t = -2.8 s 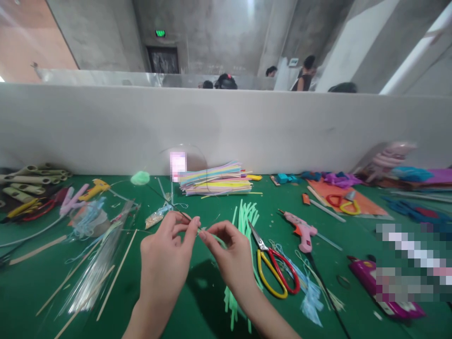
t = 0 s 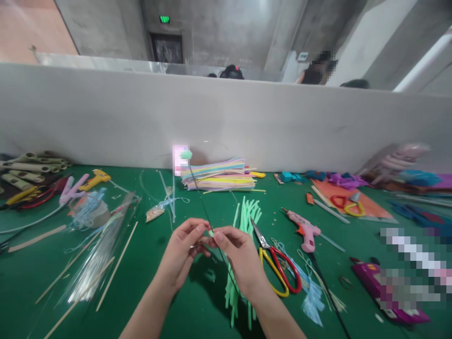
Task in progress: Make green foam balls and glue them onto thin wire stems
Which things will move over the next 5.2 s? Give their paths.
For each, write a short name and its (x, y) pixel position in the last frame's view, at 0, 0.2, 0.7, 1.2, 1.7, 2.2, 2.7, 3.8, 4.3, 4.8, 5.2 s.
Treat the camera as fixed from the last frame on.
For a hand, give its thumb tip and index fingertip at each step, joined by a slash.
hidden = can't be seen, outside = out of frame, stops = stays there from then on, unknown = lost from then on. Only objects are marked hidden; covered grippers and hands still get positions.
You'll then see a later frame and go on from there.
wire stem frame with green fuzzy ball: (200, 195) (213, 189) (212, 190) (208, 192) (204, 191) (221, 195) (209, 195) (222, 200) (223, 201) (225, 195) (222, 199)
left hand: (207, 227)/(207, 227) (214, 236)/(211, 227) (217, 239)/(215, 229) (216, 236)/(213, 228) (209, 239)/(207, 232) (211, 234)/(210, 231) (209, 231)/(208, 230) (217, 228)/(219, 238) (221, 231)/(222, 241) (215, 237)/(214, 240) (216, 232)/(212, 238)
right hand: (214, 232)/(211, 234) (221, 226)/(217, 229) (218, 229)/(217, 233) (218, 228)/(216, 233) (214, 241)/(212, 236) (212, 237)/(214, 235) (215, 234)/(213, 234) (218, 247)/(208, 232) (217, 238)/(213, 236) stops

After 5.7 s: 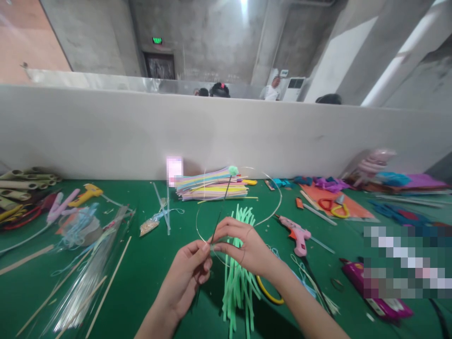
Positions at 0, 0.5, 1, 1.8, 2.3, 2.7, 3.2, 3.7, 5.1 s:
wire stem frame with green fuzzy ball: (222, 208) (217, 208) (224, 205) (195, 196) (210, 201) (236, 222) (229, 213) (226, 215) (216, 197)
left hand: (212, 242)/(209, 252) (204, 238)/(207, 242) (207, 244)/(205, 244) (192, 231)/(194, 239) (203, 238)/(202, 247) (217, 261)/(212, 269) (212, 250)/(212, 260) (194, 247)/(201, 239) (206, 247)/(198, 241)
right hand: (212, 248)/(212, 246) (212, 242)/(214, 244) (210, 237)/(208, 242) (253, 215)/(256, 210) (206, 239)/(209, 237) (207, 251)/(211, 251) (209, 232)/(208, 231) (209, 238)/(212, 260) (206, 247)/(203, 248)

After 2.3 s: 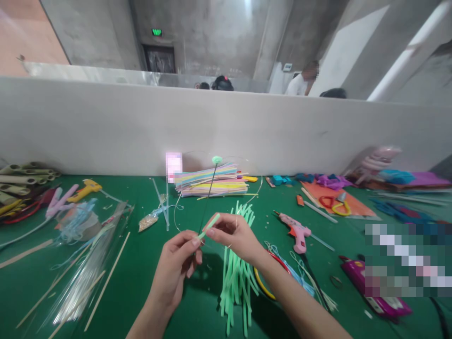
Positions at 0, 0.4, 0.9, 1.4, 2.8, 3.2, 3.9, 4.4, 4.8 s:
wire stem frame with green fuzzy ball: (208, 198) (235, 219) (228, 210) (225, 212) (215, 193) (213, 195) (206, 200) (210, 203) (206, 197)
left hand: (201, 235)/(201, 243) (215, 258)/(210, 266) (210, 247)/(210, 257) (192, 244)/(199, 236) (204, 244)/(196, 238) (203, 241)/(193, 236) (201, 243)/(201, 244) (202, 252)/(203, 262) (203, 242)/(206, 245)
right hand: (203, 236)/(207, 234) (205, 248)/(209, 248) (208, 228)/(206, 228) (206, 235)/(210, 257) (204, 244)/(200, 245) (201, 242)/(199, 244) (216, 242)/(200, 240) (209, 244)/(194, 247) (201, 237)/(199, 239)

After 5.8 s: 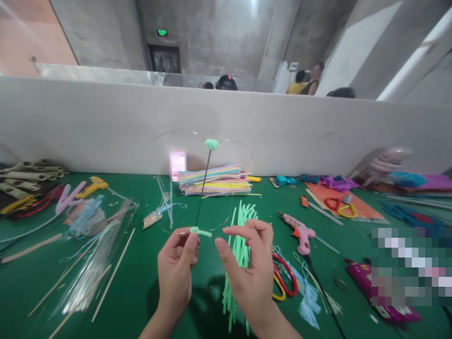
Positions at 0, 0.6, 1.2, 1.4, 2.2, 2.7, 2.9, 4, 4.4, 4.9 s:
wire stem frame with green fuzzy ball: (203, 188) (216, 189) (197, 190) (193, 189) (217, 194) (211, 196) (220, 198) (185, 191) (189, 195) (197, 203)
left hand: (196, 232)/(194, 232) (201, 237)/(198, 232) (196, 228)/(195, 229) (196, 227)/(195, 230) (204, 231)/(202, 243) (203, 242)/(201, 249) (204, 236)/(202, 246) (198, 229)/(197, 228) (199, 234)/(200, 234) (200, 250)/(205, 256)
right hand: (222, 238)/(224, 232) (222, 229)/(217, 228) (223, 235)/(217, 228) (243, 218)/(242, 216) (207, 237)/(210, 238) (206, 245)/(209, 247) (204, 246)/(209, 248) (205, 240)/(203, 238) (210, 235)/(205, 238) (201, 252)/(202, 259)

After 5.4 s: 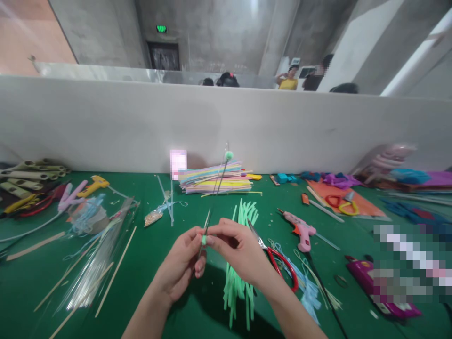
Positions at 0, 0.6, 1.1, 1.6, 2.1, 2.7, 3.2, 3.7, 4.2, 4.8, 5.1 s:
wire stem frame with green fuzzy ball: (217, 197) (232, 202) (229, 191) (230, 185) (207, 192) (201, 193) (216, 203) (222, 208) (229, 216) stops
left hand: (205, 232)/(205, 240) (207, 229)/(204, 230) (204, 230)/(201, 227) (207, 235)/(203, 227) (206, 228)/(201, 229) (210, 225)/(205, 225) (212, 234)/(206, 233) (203, 234)/(202, 234) (186, 233)/(193, 233) (185, 236)/(198, 234) (185, 233)/(194, 218)
right hand: (206, 236)/(197, 236) (208, 227)/(206, 232) (213, 231)/(205, 224) (218, 242)/(214, 234) (216, 251)/(216, 236) (203, 250)/(199, 257) (200, 255)/(196, 252) (241, 227)/(239, 224) (277, 189)/(262, 211) (258, 199)/(251, 211) (254, 195)/(253, 204)

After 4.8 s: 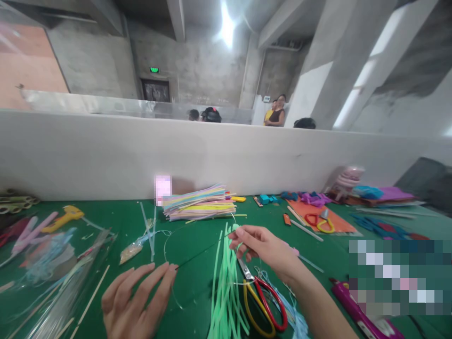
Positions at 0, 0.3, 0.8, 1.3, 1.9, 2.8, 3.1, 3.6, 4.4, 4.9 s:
wire stem frame with green fuzzy ball: (206, 249) (208, 248) (213, 252) (212, 260) (214, 265) (201, 244) (199, 244) (194, 243) stops
left hand: (163, 273)/(177, 270) (164, 269)/(174, 251) (191, 273)/(189, 281) (195, 297)/(190, 310) (198, 300)/(190, 312) (184, 286)/(186, 279) (176, 289)/(184, 281) (166, 290)/(179, 285) (166, 288)/(177, 285) (166, 289)/(176, 287)
right hand: (235, 226)/(231, 239) (232, 223)/(233, 231) (235, 224)/(235, 231) (227, 225)/(226, 232) (224, 233)/(230, 239) (228, 249)/(202, 251) (246, 231)/(226, 237) (242, 223)/(233, 227) (237, 221)/(236, 236) (238, 216)/(236, 235)

